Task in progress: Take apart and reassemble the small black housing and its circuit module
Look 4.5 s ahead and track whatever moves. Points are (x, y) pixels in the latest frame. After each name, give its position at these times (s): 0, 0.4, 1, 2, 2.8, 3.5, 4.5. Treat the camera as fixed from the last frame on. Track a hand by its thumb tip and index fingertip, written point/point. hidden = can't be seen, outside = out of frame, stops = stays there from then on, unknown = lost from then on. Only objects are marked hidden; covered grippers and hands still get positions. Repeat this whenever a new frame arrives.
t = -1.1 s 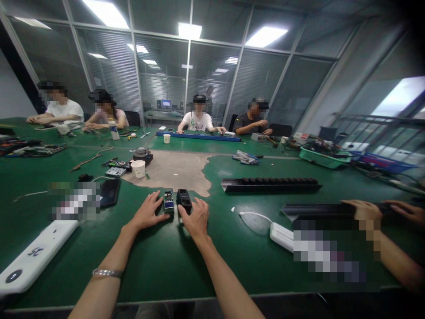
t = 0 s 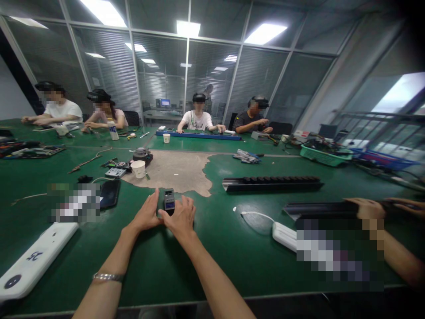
small black housing: (169, 201) (170, 197) (183, 200) (172, 194) (169, 199) (189, 191) (195, 200)
right hand: (162, 210)/(173, 205) (165, 205)/(173, 202) (179, 206)/(186, 204) (167, 201)/(175, 200) (162, 208)/(175, 204) (185, 197)/(192, 197) (192, 204)/(198, 204)

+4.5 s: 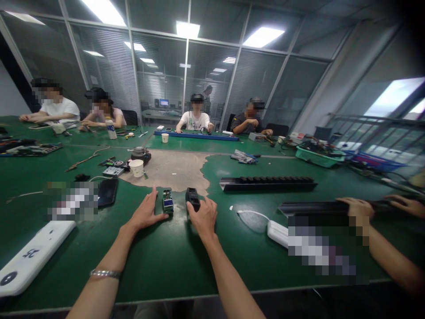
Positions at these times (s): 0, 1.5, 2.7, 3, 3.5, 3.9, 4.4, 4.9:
small black housing: (193, 198) (167, 198) (193, 199) (193, 198) (172, 195) (167, 195) (167, 200) (171, 190)
right hand: (190, 203)/(195, 203) (161, 207)/(172, 203) (189, 207)/(200, 201) (191, 206)/(196, 205) (169, 200)/(176, 199) (163, 200)/(172, 199) (162, 210)/(173, 205) (169, 196)/(176, 192)

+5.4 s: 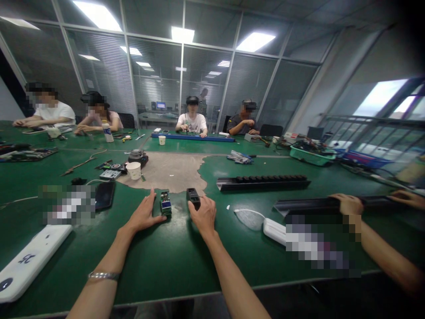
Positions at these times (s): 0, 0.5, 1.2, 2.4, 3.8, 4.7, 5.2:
small black housing: (193, 198) (192, 200) (175, 194) (165, 201) (192, 200) (171, 196) (165, 198)
right hand: (192, 203)/(196, 201) (189, 208)/(201, 200) (174, 199)/(180, 196) (158, 209)/(170, 205) (189, 209)/(200, 202) (168, 201)/(176, 200) (160, 205)/(171, 203)

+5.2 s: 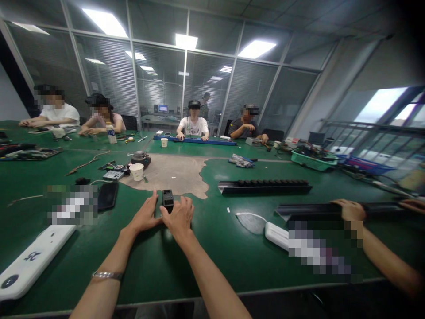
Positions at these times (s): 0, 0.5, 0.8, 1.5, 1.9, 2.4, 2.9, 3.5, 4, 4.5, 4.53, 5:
small black housing: (168, 199) (167, 202) (168, 198) (195, 201) (195, 202) (195, 202) (171, 198) (169, 195) (168, 200) (169, 202) (169, 202) (173, 189)
right hand: (163, 206)/(173, 204) (162, 211)/(174, 206) (164, 204)/(172, 202) (193, 206)/(198, 206) (192, 211)/(203, 204) (193, 208)/(199, 207) (168, 204)/(175, 203) (165, 200)/(173, 197) (163, 208)/(174, 205) (163, 208)/(174, 205) (162, 209)/(174, 205) (171, 195)/(180, 193)

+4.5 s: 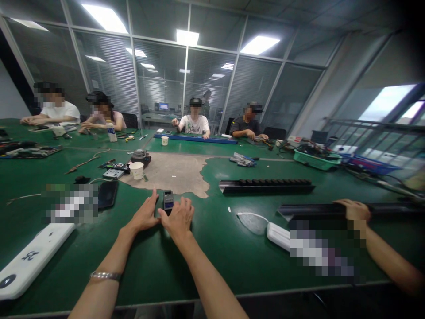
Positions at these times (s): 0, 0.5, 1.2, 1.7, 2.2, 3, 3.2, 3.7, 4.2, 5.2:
small black housing: (169, 201) (173, 188) (197, 198) (197, 203) (197, 201) (169, 196) (168, 199) (169, 201) (190, 190) (197, 201)
right hand: (162, 208)/(174, 205) (171, 195)/(180, 193) (195, 204)/(201, 204) (194, 210)/(207, 202) (195, 207)/(201, 206) (166, 200)/(173, 201) (163, 203)/(172, 203) (163, 209)/(175, 207) (188, 196)/(194, 194) (196, 209)/(206, 204)

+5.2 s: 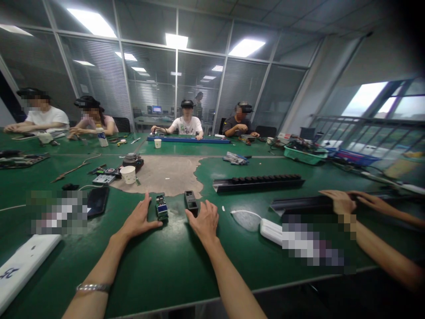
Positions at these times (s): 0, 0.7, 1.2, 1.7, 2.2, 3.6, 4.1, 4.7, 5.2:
small black housing: (191, 202) (170, 197) (161, 201) (162, 207) (160, 204) (188, 203) (168, 198) (160, 205) (161, 203)
right hand: (189, 210)/(200, 204) (169, 203)/(175, 204) (157, 207)/(167, 205) (169, 199)/(171, 207) (155, 210)/(165, 207) (185, 210)/(194, 207) (165, 203)/(173, 203) (156, 212)/(167, 209) (157, 209)/(166, 207)

